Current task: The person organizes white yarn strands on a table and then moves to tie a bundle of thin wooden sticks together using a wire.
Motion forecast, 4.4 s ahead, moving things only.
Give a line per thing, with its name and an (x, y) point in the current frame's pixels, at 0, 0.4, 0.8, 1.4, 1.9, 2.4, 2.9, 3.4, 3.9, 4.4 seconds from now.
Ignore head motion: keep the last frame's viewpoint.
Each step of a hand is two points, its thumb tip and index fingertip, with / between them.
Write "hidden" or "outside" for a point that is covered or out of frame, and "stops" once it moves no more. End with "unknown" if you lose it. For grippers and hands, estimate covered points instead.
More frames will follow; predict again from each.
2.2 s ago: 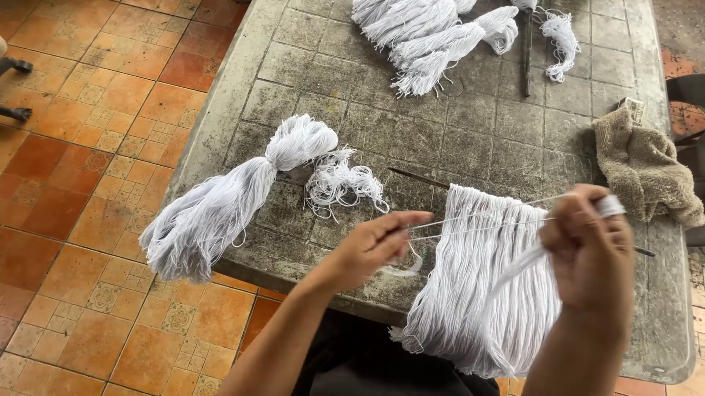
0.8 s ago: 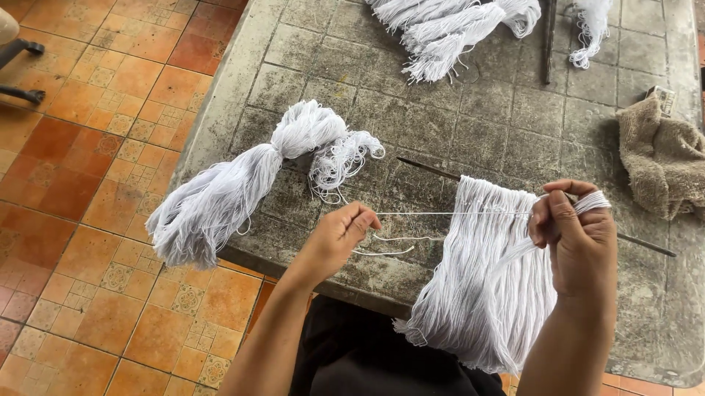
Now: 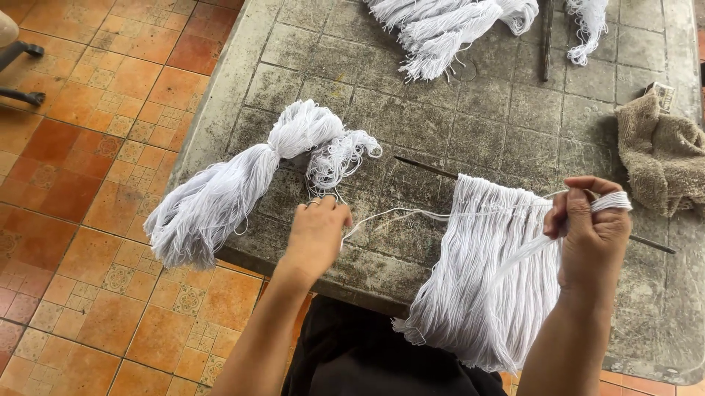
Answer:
small looped bunch of white yarn: (542, 243) (543, 201) (460, 225) (436, 210) (448, 222) (451, 222) (452, 219) (567, 231) (564, 199) (475, 189)
long white yarn strand: (424, 213) (431, 212) (384, 215) (391, 231) (420, 218) (419, 214) (418, 215) (444, 189) (418, 185) (413, 194)
left hand: (334, 243)/(349, 225) (386, 233)/(380, 226) (360, 253)/(347, 248) (372, 227)/(363, 217) (410, 225)/(409, 217) (410, 220)/(412, 217) (412, 224)/(414, 217) (322, 186)/(332, 174) (300, 165)/(303, 156) (400, 203)/(402, 201)
right hand: (574, 190)/(570, 187) (508, 200)/(502, 197) (416, 225)/(414, 216) (405, 218)/(405, 216) (417, 221)/(415, 216) (421, 217)/(416, 212) (422, 214)/(418, 211) (652, 178)/(651, 183) (533, 202)/(528, 207) (410, 195)/(414, 193)

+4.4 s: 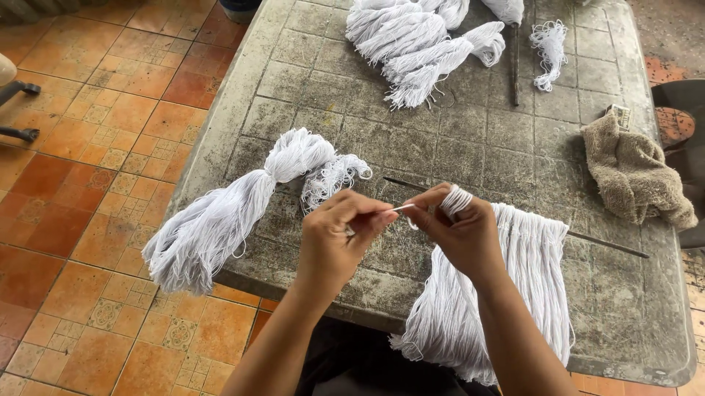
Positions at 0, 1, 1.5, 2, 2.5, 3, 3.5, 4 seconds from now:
small looped bunch of white yarn: (456, 201) (427, 260) (428, 255) (424, 262) (425, 262) (430, 256) (455, 219) (432, 236)
long white yarn strand: (401, 208) (398, 212) (421, 219) (422, 219) (411, 224) (411, 219) (409, 230) hidden
left hand: (390, 216)/(391, 215) (414, 220)/(423, 216) (414, 223)/(414, 227) (420, 219)/(419, 220) (398, 210)/(404, 220) (401, 214)/(403, 225) (394, 226)/(392, 226) (427, 235)/(417, 233)
right hand: (398, 209)/(402, 207) (418, 227)/(421, 222) (420, 224)/(425, 219) (432, 216)/(419, 228) (424, 222)/(418, 229) (414, 218)/(415, 216) (424, 225)/(419, 232) (452, 209)/(414, 202)

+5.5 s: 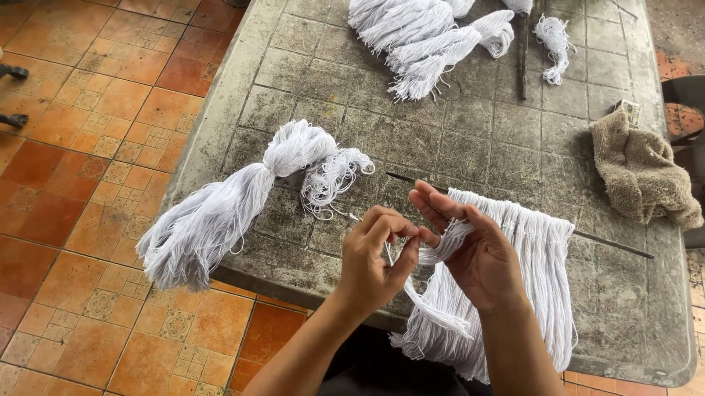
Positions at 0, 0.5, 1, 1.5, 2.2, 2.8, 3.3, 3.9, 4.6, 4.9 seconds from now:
tangled clump of white yarn: (333, 179) (333, 179) (333, 179) (333, 179) (377, 212) (381, 213) (377, 211) (351, 195) (338, 197) (338, 197)
small looped bunch of white yarn: (427, 254) (416, 256) (416, 248) (435, 255) (405, 259) (401, 262) (412, 247) (535, 280) (485, 241) (492, 251)
long white yarn strand: hidden hidden hidden hidden hidden hidden (426, 200) (495, 236) (449, 253) (465, 228)
left hand: (415, 238)/(417, 237) (435, 241)/(434, 241) (432, 254)/(419, 237) (423, 248)/(423, 263) (374, 211)/(377, 192) (380, 213)/(381, 194) (362, 213)/(374, 205) (353, 209)/(360, 167) (443, 254)/(461, 239) (457, 252)/(479, 237)
right hand: (472, 208)/(432, 197) (454, 214)/(409, 200) (461, 207)/(431, 192) (494, 197)/(465, 184) (414, 224)/(413, 217) (418, 210)/(408, 214) (475, 197)/(465, 202) (590, 226)/(579, 229) (445, 274)/(445, 254) (507, 225)/(502, 233)

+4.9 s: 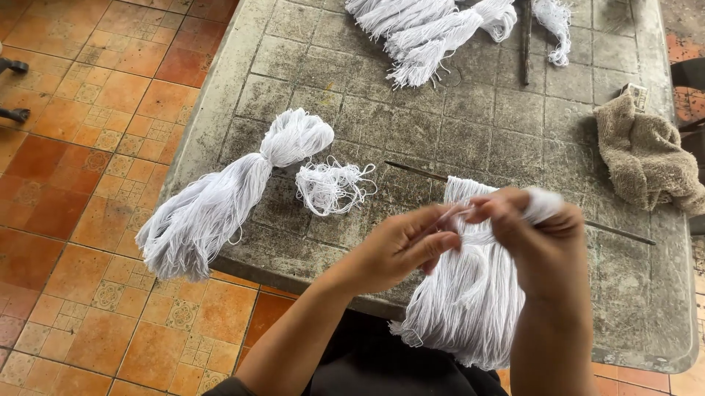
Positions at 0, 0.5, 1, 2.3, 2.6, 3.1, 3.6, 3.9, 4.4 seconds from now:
small looped bunch of white yarn: (485, 236) (506, 220) (507, 220) (433, 231) (432, 230) (432, 230) (496, 221) (503, 232) (514, 230)
long white yarn strand: (457, 213) (438, 222) (418, 224) (463, 215) (463, 215) (463, 215) (442, 202) (442, 206) (456, 200)
left hand: (449, 238)/(472, 222) (354, 229)/(355, 224) (357, 226)/(351, 229) (412, 223)/(413, 231) (410, 220)/(408, 230) (405, 215)/(409, 220) (360, 216)/(373, 222) (338, 208)/(341, 202) (345, 218)/(343, 202)
right hand: (500, 209)/(494, 218) (591, 180)/(582, 189) (547, 182)/(577, 189) (416, 233)/(410, 250) (417, 235)/(411, 247) (417, 234)/(408, 249) (564, 177)/(558, 186) (578, 186)/(579, 190) (605, 181)/(595, 190)

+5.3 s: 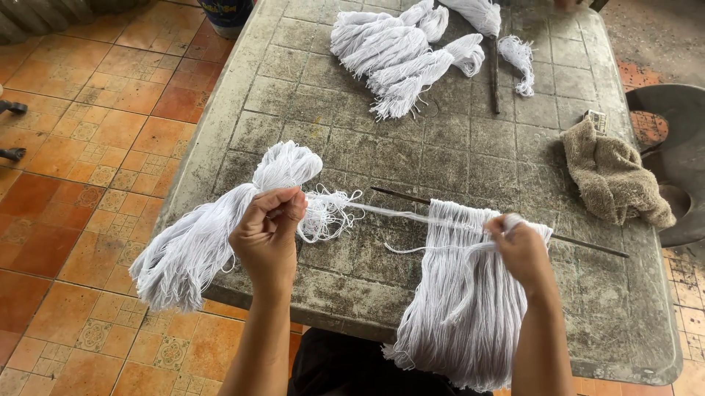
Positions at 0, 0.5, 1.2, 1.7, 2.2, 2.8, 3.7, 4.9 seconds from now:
small looped bunch of white yarn: (476, 251) (428, 209) (454, 235) (477, 230) (457, 230) (449, 229) (419, 263) (411, 260)
long white yarn strand: (397, 213) (373, 221) (327, 281) (431, 233) (426, 229) (420, 235) (401, 224) (396, 227)
left hand: (303, 200)/(298, 194) (359, 237)/(354, 227) (417, 243)/(411, 227) (429, 242)/(421, 237) (416, 233)/(424, 225) (414, 237)/(410, 240) (387, 221)/(380, 204) (386, 215)/(381, 208)
right hand: (485, 231)/(486, 229) (378, 225)/(378, 216) (420, 250)/(415, 242) (433, 230)/(434, 224) (434, 236)/(434, 250) (428, 231)/(421, 240) (419, 230)/(417, 232) (412, 230)/(407, 231)

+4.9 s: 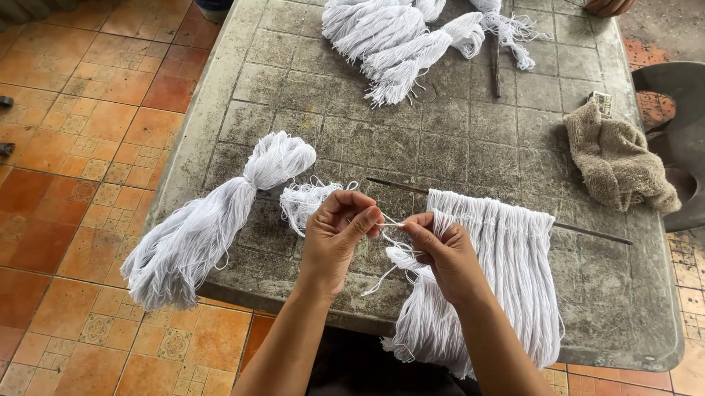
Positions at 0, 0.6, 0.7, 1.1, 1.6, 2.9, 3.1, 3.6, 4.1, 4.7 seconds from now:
small looped bunch of white yarn: (407, 259) (406, 252) (406, 251) (405, 244) (424, 238) (399, 237) (336, 244) (389, 242) (376, 232) (380, 229)
left hand: (379, 214)/(374, 206) (390, 232)/(393, 220) (389, 236)/(391, 224) (397, 219)/(399, 214) (416, 236)/(409, 237) (368, 239)/(368, 228) (411, 229)/(408, 217) (371, 207)/(371, 207) (352, 182)/(350, 185) (377, 188)/(373, 190)
right hand: (408, 227)/(403, 228) (398, 237)/(398, 233) (405, 230)/(405, 229) (427, 224)/(407, 234) (448, 218)/(412, 197) (482, 195)/(461, 205) (426, 206)/(414, 213) (398, 212)/(394, 205) (446, 206)/(443, 194) (444, 208)/(443, 197)

